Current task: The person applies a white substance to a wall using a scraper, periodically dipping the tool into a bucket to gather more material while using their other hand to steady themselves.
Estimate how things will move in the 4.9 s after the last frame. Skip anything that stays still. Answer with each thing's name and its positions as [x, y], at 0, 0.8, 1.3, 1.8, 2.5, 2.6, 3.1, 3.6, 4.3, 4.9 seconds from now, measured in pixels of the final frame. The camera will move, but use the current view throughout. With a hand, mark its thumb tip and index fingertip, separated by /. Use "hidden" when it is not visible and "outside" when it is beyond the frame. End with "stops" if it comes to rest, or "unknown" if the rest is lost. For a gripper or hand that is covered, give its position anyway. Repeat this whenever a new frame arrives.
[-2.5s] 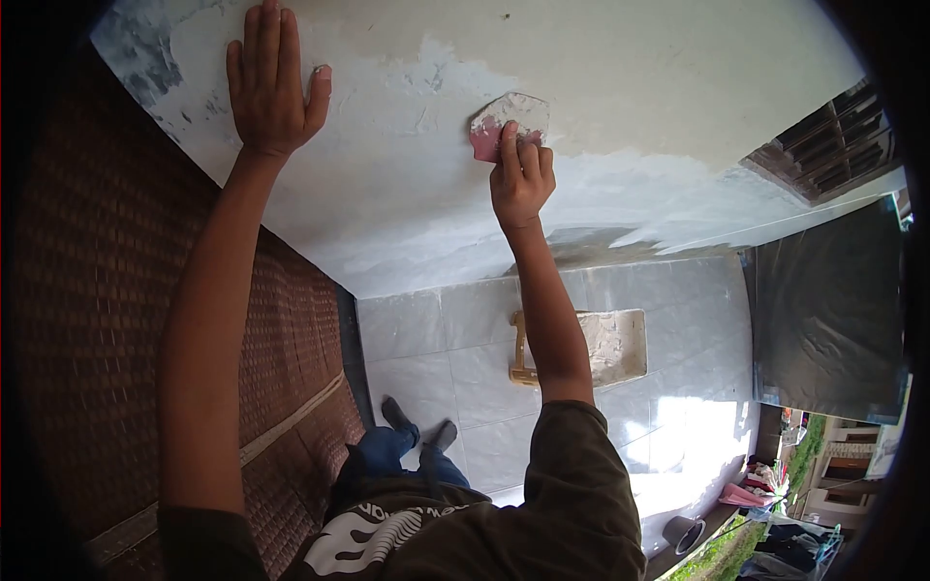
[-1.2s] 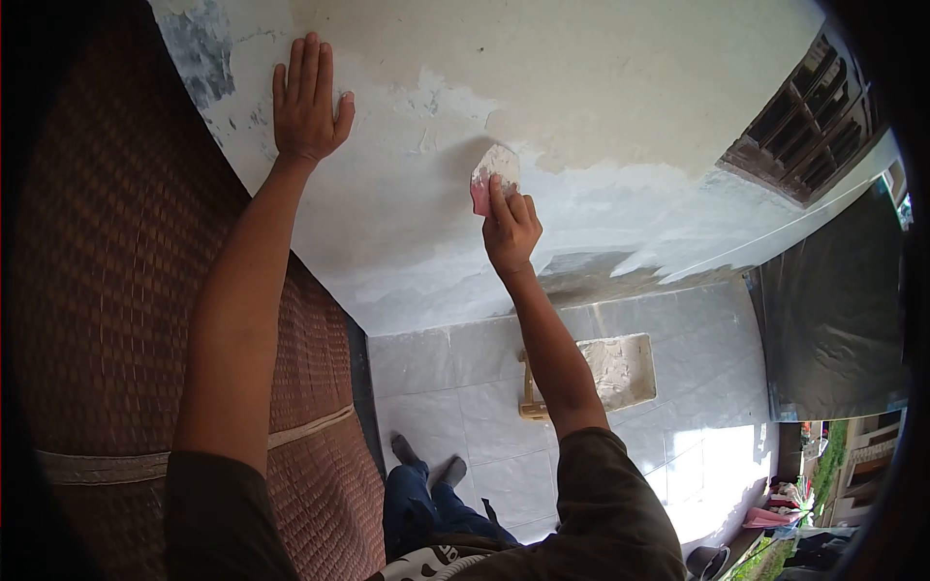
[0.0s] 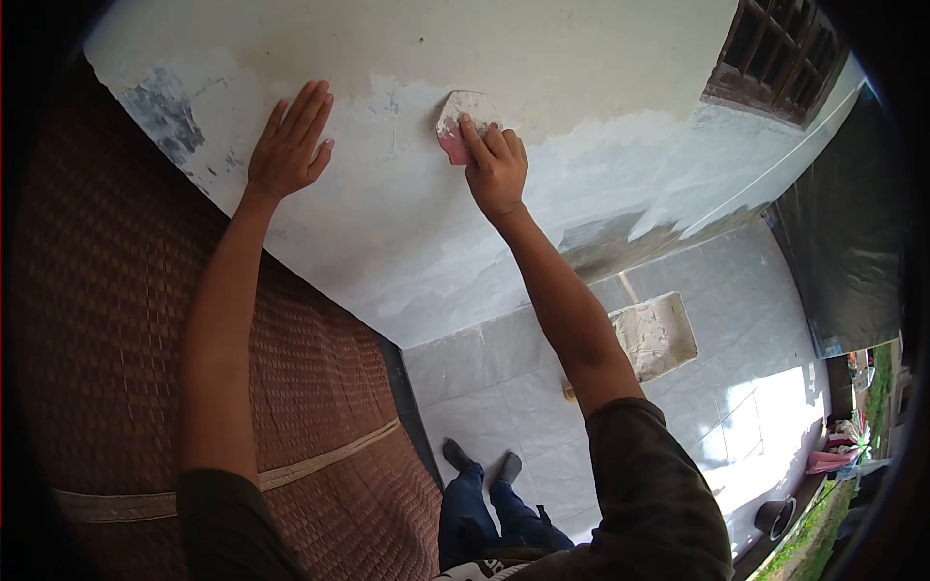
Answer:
pink plastic scraper: [466, 126] [476, 126] [465, 133] [409, 203] [383, 205] [414, 189] [446, 131] [459, 119] [462, 158] [441, 116]
right hand: [478, 143]/[463, 116] [482, 152]/[476, 121] [466, 165]/[458, 132] [420, 219]/[408, 190] [401, 225]/[389, 192] [413, 214]/[417, 171] [448, 159]/[445, 123] [456, 153]/[456, 114] [453, 178]/[445, 178] [436, 146]/[445, 110]

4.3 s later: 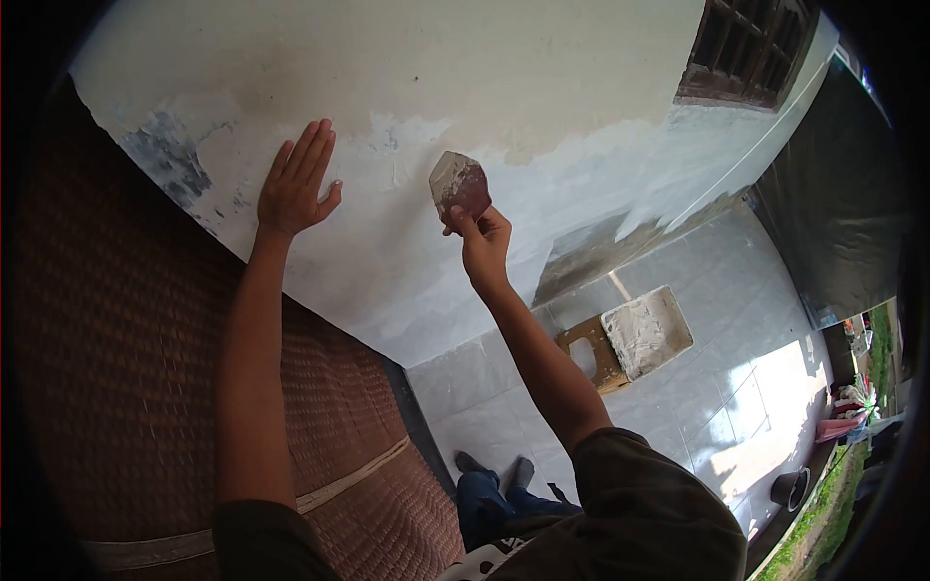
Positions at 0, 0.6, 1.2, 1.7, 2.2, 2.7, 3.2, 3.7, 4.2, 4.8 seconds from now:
pink plastic scraper: [459, 187] [436, 148] [413, 174] [448, 142] [435, 167] [394, 206] [386, 212] [426, 155] [447, 139] [459, 142]
right hand: [453, 207]/[445, 207] [433, 176]/[440, 143] [400, 209]/[409, 171] [443, 173]/[445, 138] [424, 204]/[428, 166] [398, 227]/[396, 194] [391, 236]/[387, 204] [421, 186]/[420, 153] [438, 175]/[439, 142] [446, 176]/[452, 141]

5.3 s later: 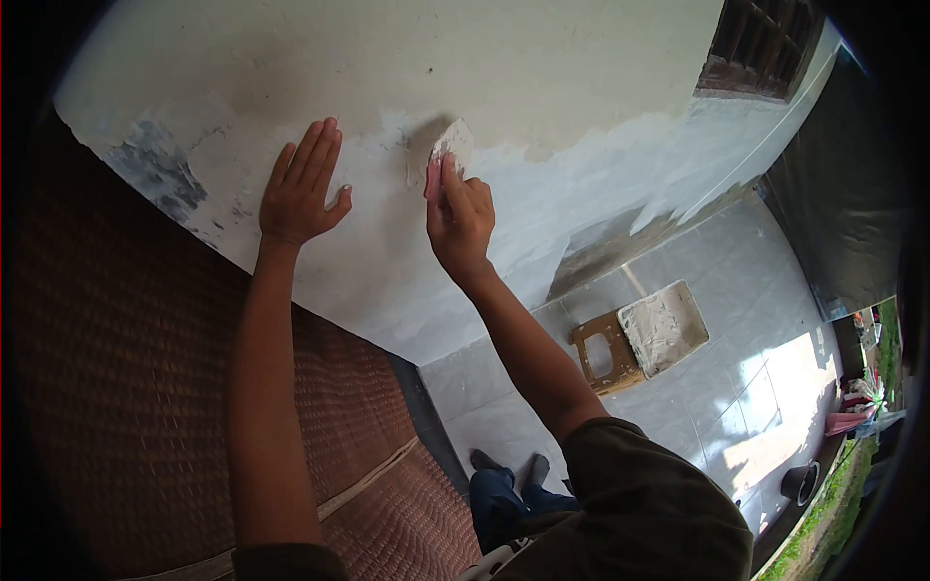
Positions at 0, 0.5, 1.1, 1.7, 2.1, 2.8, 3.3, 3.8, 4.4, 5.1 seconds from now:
pink plastic scraper: [446, 158] [406, 213] [451, 174] [454, 256] [618, 245] [707, 280] [682, 333] [656, 334] [642, 324] [634, 326]
right hand: [434, 192]/[439, 158] [411, 241]/[402, 213] [442, 209]/[441, 178] [470, 267]/[465, 253] [627, 258]/[622, 240] [707, 289]/[706, 282] [684, 336]/[685, 333] [658, 337]/[663, 334] [646, 327]/[649, 321] [637, 328]/[632, 321]

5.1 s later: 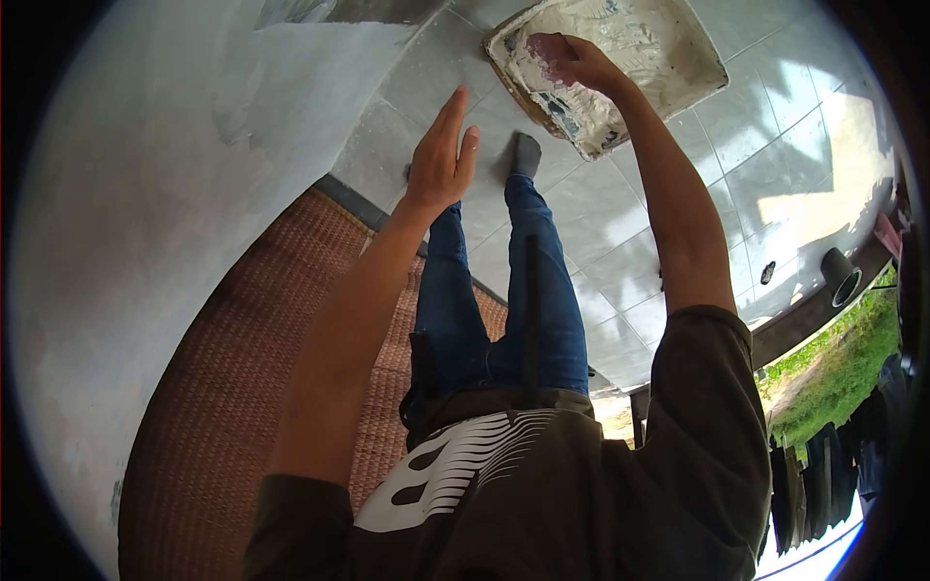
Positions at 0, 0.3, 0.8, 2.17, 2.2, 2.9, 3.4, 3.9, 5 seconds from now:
pink plastic scraper: [543, 58] [508, 53] [277, 256] [75, 446] [74, 440] [94, 425] [74, 394] [70, 434] [70, 426]
left hand: [475, 131]/[462, 91] [409, 154]/[389, 109] [219, 334]/[170, 289] [93, 476]/[87, 499] [91, 472]/[86, 497] [89, 459]/[80, 478] stops
right hand: [549, 65]/[539, 46] [522, 59]/[507, 41] [292, 282]/[256, 217] [83, 432]/[82, 457] [81, 427]/[80, 452] [109, 411]/[101, 438] [85, 380]/[78, 404] [80, 418]/[76, 446] [79, 411]/[75, 435]

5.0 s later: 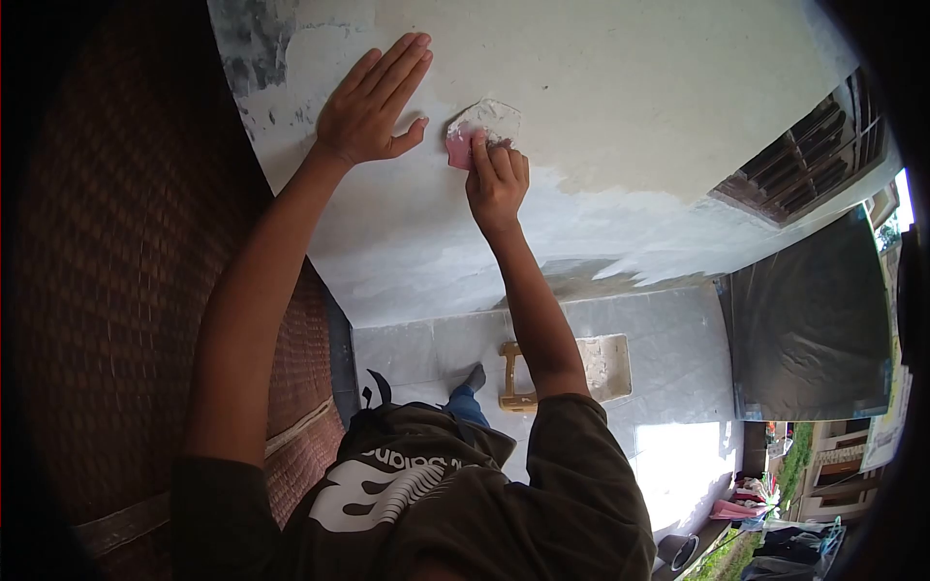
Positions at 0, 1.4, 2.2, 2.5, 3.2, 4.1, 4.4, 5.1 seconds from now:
pink plastic scraper: [482, 134] [492, 137] [511, 158] [515, 138] [500, 146] [479, 134] [405, 181] [434, 203]
right hand: [480, 158]/[475, 132] [483, 169]/[490, 138] [494, 181]/[501, 162] [501, 164]/[520, 134] [471, 163]/[499, 141] [458, 162]/[482, 134] [397, 208]/[416, 174] [423, 220]/[418, 208]

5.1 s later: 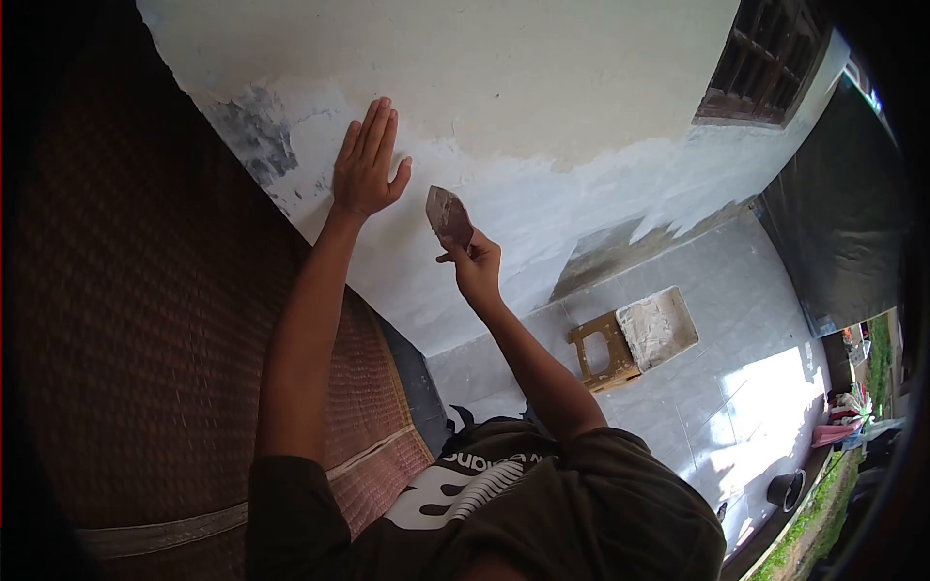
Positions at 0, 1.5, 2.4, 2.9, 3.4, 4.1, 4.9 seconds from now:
pink plastic scraper: [449, 219] [441, 138] [400, 199] [456, 143] [487, 134] [462, 133] [406, 193]
left hand: [403, 155]/[391, 109] [376, 126]/[376, 76] stops
right hand: [444, 236]/[438, 228] [434, 171]/[440, 135] [398, 222]/[404, 188] [445, 171]/[464, 135] [468, 166]/[489, 130] [449, 165]/[464, 131] [408, 213]/[412, 179]

